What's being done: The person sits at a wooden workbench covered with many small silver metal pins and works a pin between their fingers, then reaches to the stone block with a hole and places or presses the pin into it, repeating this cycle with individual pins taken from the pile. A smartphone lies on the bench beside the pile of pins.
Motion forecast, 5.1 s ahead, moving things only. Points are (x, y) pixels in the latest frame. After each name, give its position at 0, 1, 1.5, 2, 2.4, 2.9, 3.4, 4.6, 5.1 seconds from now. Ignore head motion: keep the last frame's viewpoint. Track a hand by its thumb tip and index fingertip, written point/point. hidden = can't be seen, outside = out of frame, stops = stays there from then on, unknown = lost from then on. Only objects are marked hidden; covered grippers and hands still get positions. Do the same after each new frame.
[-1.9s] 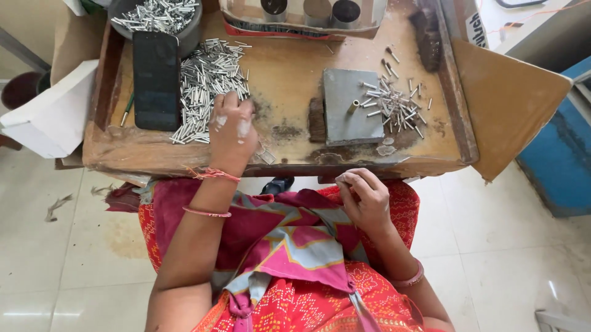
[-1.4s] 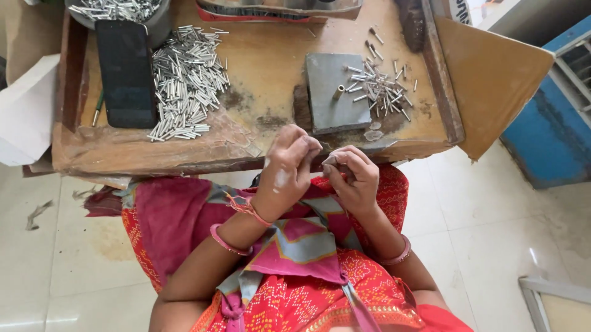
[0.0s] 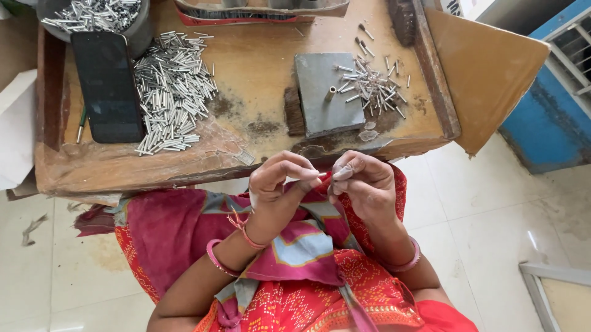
right hand: (340, 182)/(340, 176) (337, 182)/(338, 178) (340, 183)/(344, 170) (332, 185)/(334, 181) (328, 185)/(328, 177) (329, 185)/(325, 174) (329, 185)/(327, 176) stops

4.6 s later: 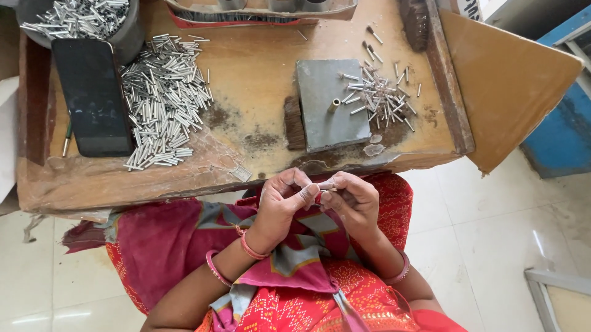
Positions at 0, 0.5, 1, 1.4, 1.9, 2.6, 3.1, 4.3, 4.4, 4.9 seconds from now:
small silver metal pin: (320, 190) (326, 187) (333, 191) (330, 194) (336, 200) (335, 205) (334, 211) (335, 197) (336, 195) (336, 189)
left hand: (314, 188)/(308, 196) (323, 191)/(317, 195) (329, 193)/(324, 197) (327, 195)/(319, 196) (334, 203)/(321, 201) (334, 207)/(320, 203) (334, 214)/(319, 211) (336, 198)/(324, 201) (335, 196)/(325, 199) (334, 190)/(324, 194)
right hand: (327, 194)/(330, 188) (330, 191)/(329, 186) (338, 191)/(337, 185) (334, 196)/(335, 188) (340, 200)/(345, 189) (341, 202)/(346, 200) (339, 210)/(345, 207) (338, 201)/(344, 194) (338, 198)/(343, 193) (340, 192)/(343, 188)

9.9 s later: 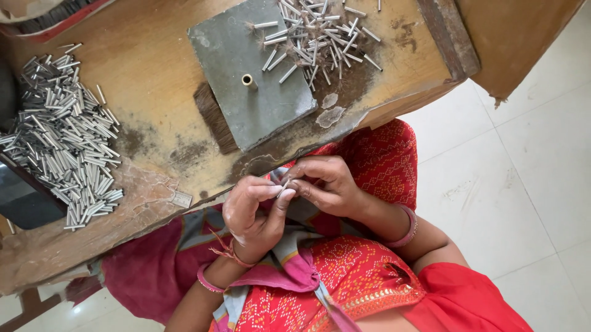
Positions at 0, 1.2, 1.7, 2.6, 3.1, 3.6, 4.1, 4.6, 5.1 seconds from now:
left hand: (292, 190)/(275, 193) (281, 182)/(273, 186) (241, 143)/(207, 107) (205, 126)/(196, 107) (218, 139)/(200, 117) (246, 169)/(236, 172) (250, 178)/(241, 183) (205, 139)/(198, 144) (206, 100)/(200, 99)
right hand: (292, 185)/(290, 181) (286, 178)/(283, 175) (269, 78)/(261, 69) (229, 115)/(222, 106) (253, 113)/(251, 108) (289, 182)/(290, 176) (267, 163)/(262, 165) (230, 142)/(213, 129) (259, 136)/(253, 133)

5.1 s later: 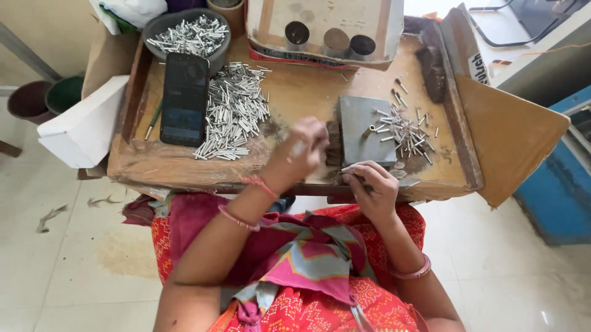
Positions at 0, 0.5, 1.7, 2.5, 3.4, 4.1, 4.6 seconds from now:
heap of silver metal pins: (234, 109) (243, 117) (232, 114) (254, 124) stops
left hand: (324, 144)/(321, 142) (283, 103)/(272, 78) (293, 119)/(294, 113) (352, 178)/(359, 172) (354, 192)/(349, 187) stops
right hand: (349, 175)/(350, 169) (357, 179)/(360, 175) (349, 176)/(352, 171) (363, 177)/(360, 178) (373, 190)/(372, 186) (366, 191)/(370, 187) (371, 194)/(370, 187)

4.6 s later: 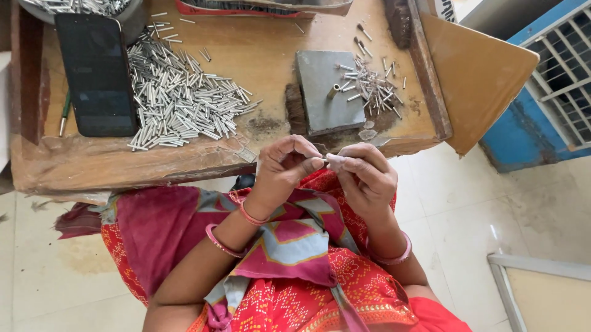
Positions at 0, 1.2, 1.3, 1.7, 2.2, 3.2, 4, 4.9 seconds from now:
small silver metal pin: (326, 161) (331, 170) (330, 170) (328, 172) (330, 176) hidden hidden hidden
left hand: (320, 162)/(315, 159) (326, 168)/(318, 171) (328, 168)/(316, 172) (327, 174)/(313, 173) (330, 175)/(316, 176) (295, 98)/(291, 79) (261, 63)/(283, 66) (290, 119)/(289, 110)
right hand: (337, 163)/(336, 156) (334, 170)/(339, 168) (331, 173)/(337, 171) (329, 175)/(337, 172) (332, 176)/(339, 172) (362, 104)/(363, 103) (298, 115)/(296, 106) (314, 113)/(314, 111)

